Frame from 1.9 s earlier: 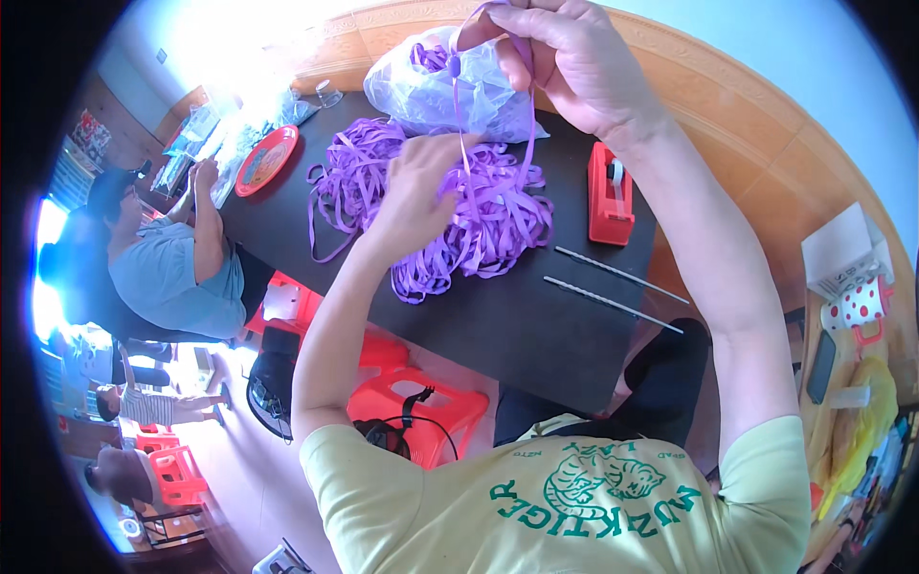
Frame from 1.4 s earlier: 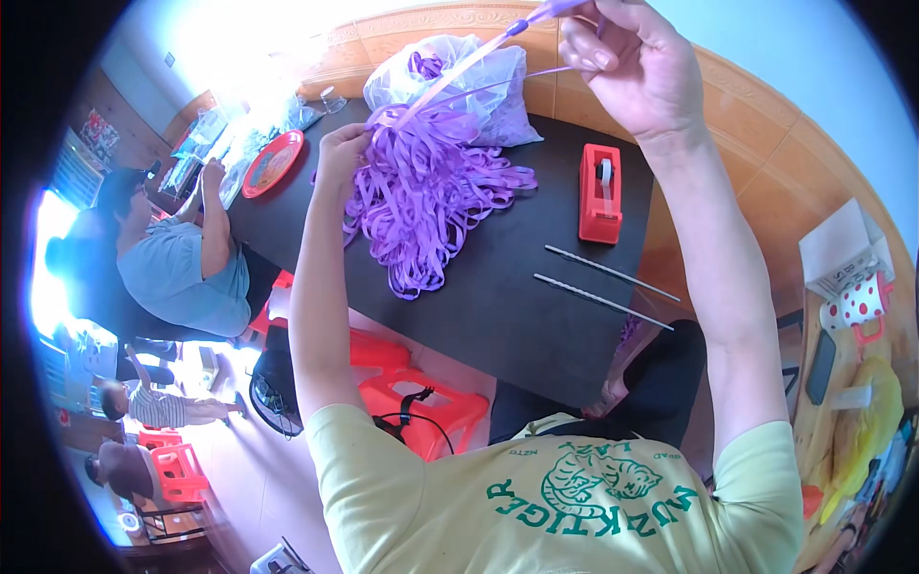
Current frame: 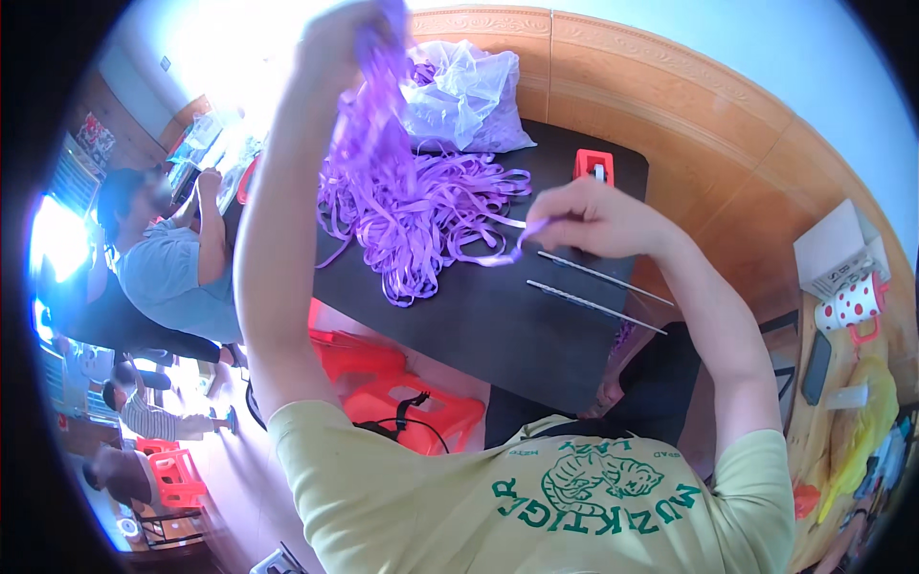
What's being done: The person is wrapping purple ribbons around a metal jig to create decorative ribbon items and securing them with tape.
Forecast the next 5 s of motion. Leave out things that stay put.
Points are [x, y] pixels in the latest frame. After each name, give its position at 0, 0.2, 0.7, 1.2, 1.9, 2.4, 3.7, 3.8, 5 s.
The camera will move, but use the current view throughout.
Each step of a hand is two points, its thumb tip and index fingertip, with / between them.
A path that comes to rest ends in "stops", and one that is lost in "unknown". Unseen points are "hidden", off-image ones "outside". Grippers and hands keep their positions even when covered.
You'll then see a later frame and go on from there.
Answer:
purple ribbon loop: [520, 241] [561, 192] [676, 259] [697, 293] [677, 345] [694, 358] [646, 317] stops
tangled pile of purple ribbons: [402, 194] [418, 222] [419, 203] [424, 204] [426, 212] stops
left hand: [355, 18]/[368, 19] [470, 167]/[470, 144] [490, 272]/[504, 263] [396, 215]/[398, 210] [649, 376]/[671, 342] [679, 376]/[685, 366] [644, 331]/[647, 319] [643, 327]/[644, 311] [640, 342]/[647, 342]
right hand: [536, 246]/[527, 245] [569, 211]/[557, 209] [784, 260]/[764, 242] [830, 388]/[827, 372] [696, 359]/[696, 360] [709, 356]/[700, 345] [652, 310]/[648, 315] [651, 317]/[645, 322] [651, 341]/[645, 328]

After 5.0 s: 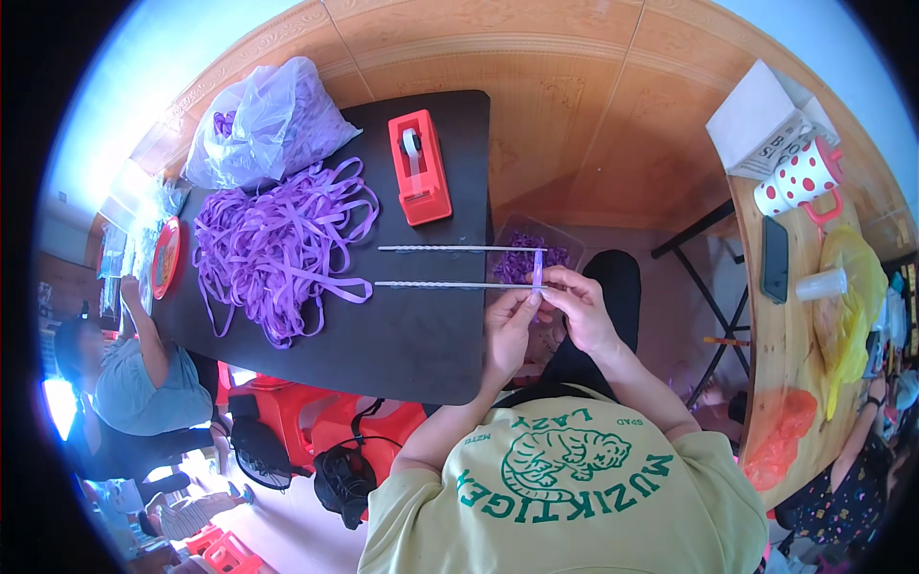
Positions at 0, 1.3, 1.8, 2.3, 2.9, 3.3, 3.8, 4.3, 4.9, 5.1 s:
purple ribbon loop: [537, 270] [541, 291] [537, 284] [537, 230] [537, 256] [538, 267] stops
left hand: [536, 296]/[545, 293] [540, 335]/[546, 336] [526, 317]/[540, 329] [526, 117]/[533, 121] [539, 325]/[542, 315] [531, 263]/[530, 243] [537, 290]/[542, 285] [532, 303]/[542, 305] [535, 315]/[545, 329] [538, 321]/[547, 333]
right hand: [545, 293]/[536, 280] [558, 298]/[560, 286] [540, 307]/[538, 294] [529, 250]/[533, 254] [529, 231]/[538, 236] [530, 253]/[527, 257] [543, 292]/[541, 298] [556, 299]/[555, 288] [550, 314]/[539, 294] [549, 315]/[540, 296]

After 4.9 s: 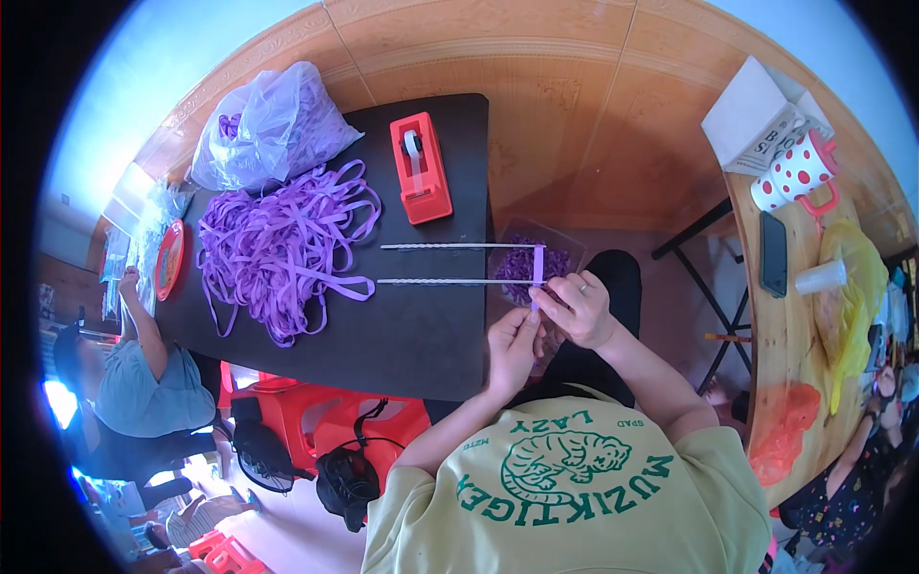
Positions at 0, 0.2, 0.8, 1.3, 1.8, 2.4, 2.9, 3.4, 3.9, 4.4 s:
purple ribbon loop: [537, 270] [538, 270] [539, 273] [538, 274] [538, 273] [535, 275] [535, 274] [532, 290] [539, 294] [539, 282]
left hand: [535, 312]/[545, 326] [538, 317]/[547, 330] [530, 323]/[546, 328] [507, 347]/[523, 342] [477, 331]/[481, 319] [490, 356]/[496, 347] [464, 342]/[468, 331] [524, 396]/[527, 392] [521, 338]/[522, 309] [534, 305]/[546, 305]
right hand: [550, 310]/[539, 291] [549, 312]/[539, 292] [543, 311]/[539, 291] [538, 313]/[537, 297] [538, 312]/[537, 299] [535, 318]/[531, 304] [533, 316]/[529, 303] [531, 322]/[529, 310] [548, 340]/[541, 322] [550, 353]/[541, 338]

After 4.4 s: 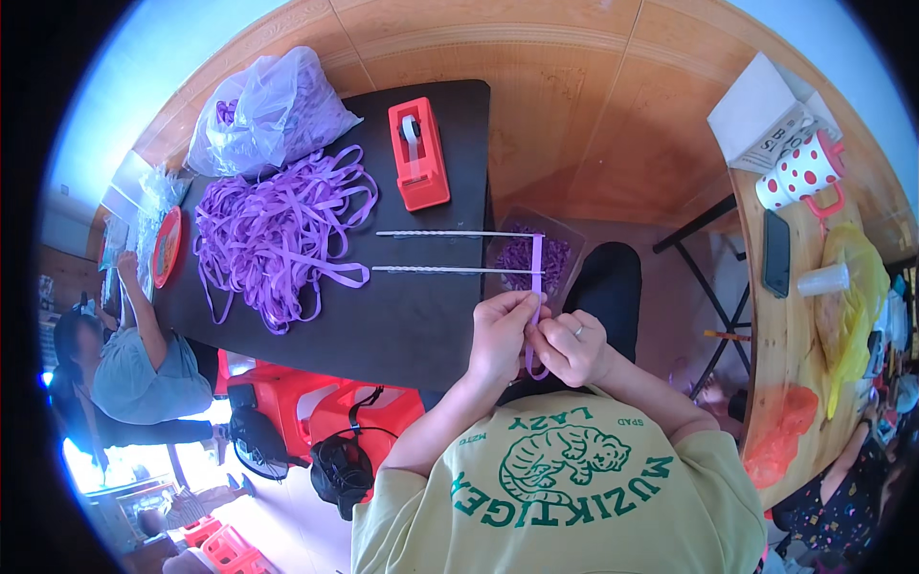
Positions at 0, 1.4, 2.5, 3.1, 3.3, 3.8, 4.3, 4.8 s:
purple ribbon loop: [537, 273] [540, 249] [535, 258] stops
left hand: [531, 297]/[543, 297] [540, 317]/[555, 311] [530, 246]/[532, 229] stops
right hand: [546, 346]/[537, 330] [537, 236]/[532, 241] [539, 230]/[532, 234] [557, 249]/[545, 245] [550, 258]/[539, 251] [569, 257]/[571, 247] [545, 267]/[553, 257] [557, 260]/[557, 251]

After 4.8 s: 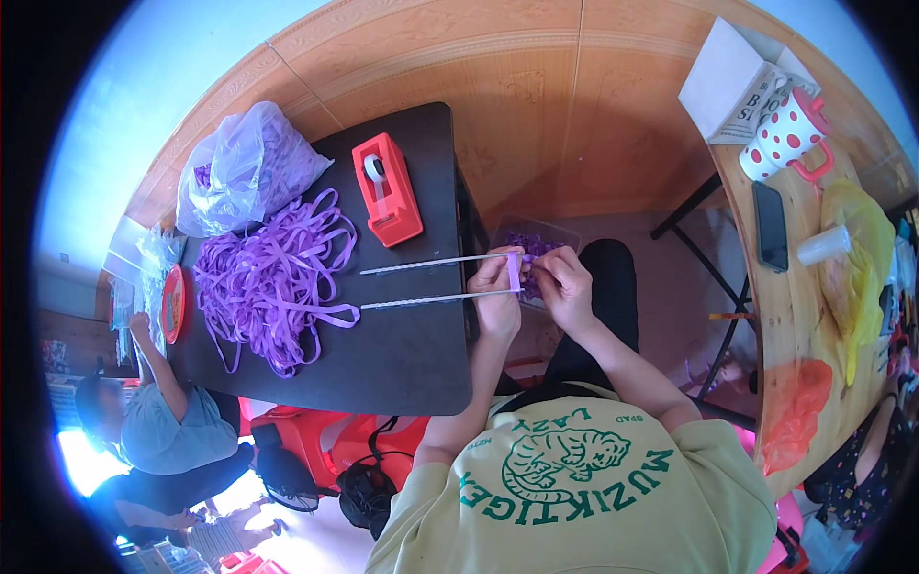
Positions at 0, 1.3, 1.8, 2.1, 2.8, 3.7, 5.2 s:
left hand: [512, 259]/[514, 248] [512, 262]/[514, 251] [511, 262]/[516, 252] [512, 263]/[516, 254] [517, 288]/[524, 282] [515, 302]/[515, 297] [517, 305]/[517, 296]
right hand: [542, 270]/[540, 262] [543, 287]/[537, 292] [536, 289]/[535, 284] [539, 284]/[539, 278] [540, 291]/[541, 280] [542, 293]/[539, 286] [510, 259]/[508, 232]

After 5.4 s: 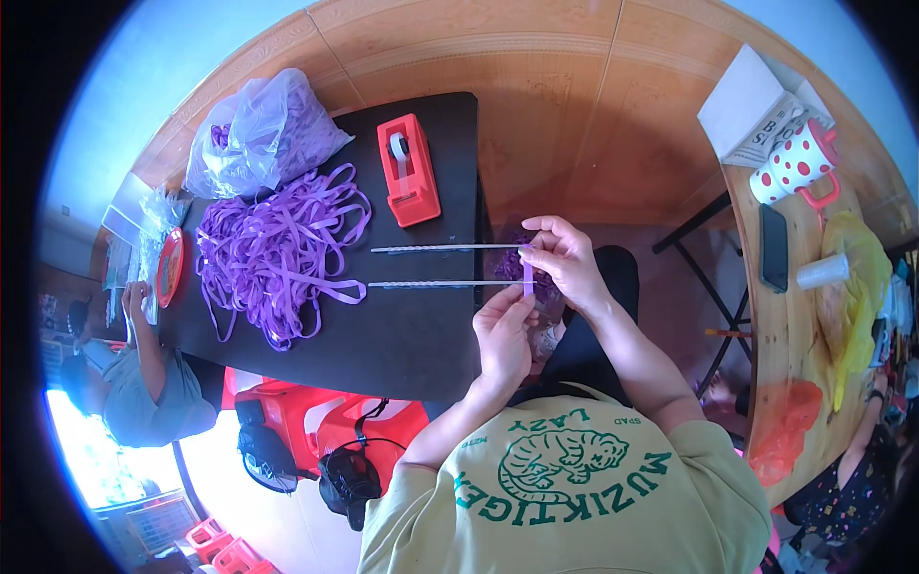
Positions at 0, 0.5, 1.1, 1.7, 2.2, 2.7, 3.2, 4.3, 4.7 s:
purple ribbon loop: [527, 271] [527, 271] [525, 266] [533, 275] [532, 264] [532, 253] [533, 274] stops
piece of clear tape: hidden hidden hidden hidden [403, 177] [420, 208] [449, 201] hidden hidden
left hand: [527, 297]/[527, 287] [529, 298]/[529, 287] [522, 298]/[523, 287] [531, 294]/[533, 285] [535, 294]/[543, 284] [529, 290]/[537, 291] [533, 292]/[537, 283] [506, 268]/[521, 285] [506, 266]/[520, 283]
right hand: [525, 252]/[524, 227] [524, 251]/[524, 230] [526, 246]/[523, 230] [428, 174]/[433, 175] [402, 181]/[402, 187] [420, 216]/[426, 217] [449, 209]/[456, 209] [534, 263]/[533, 271] [531, 261]/[544, 269]

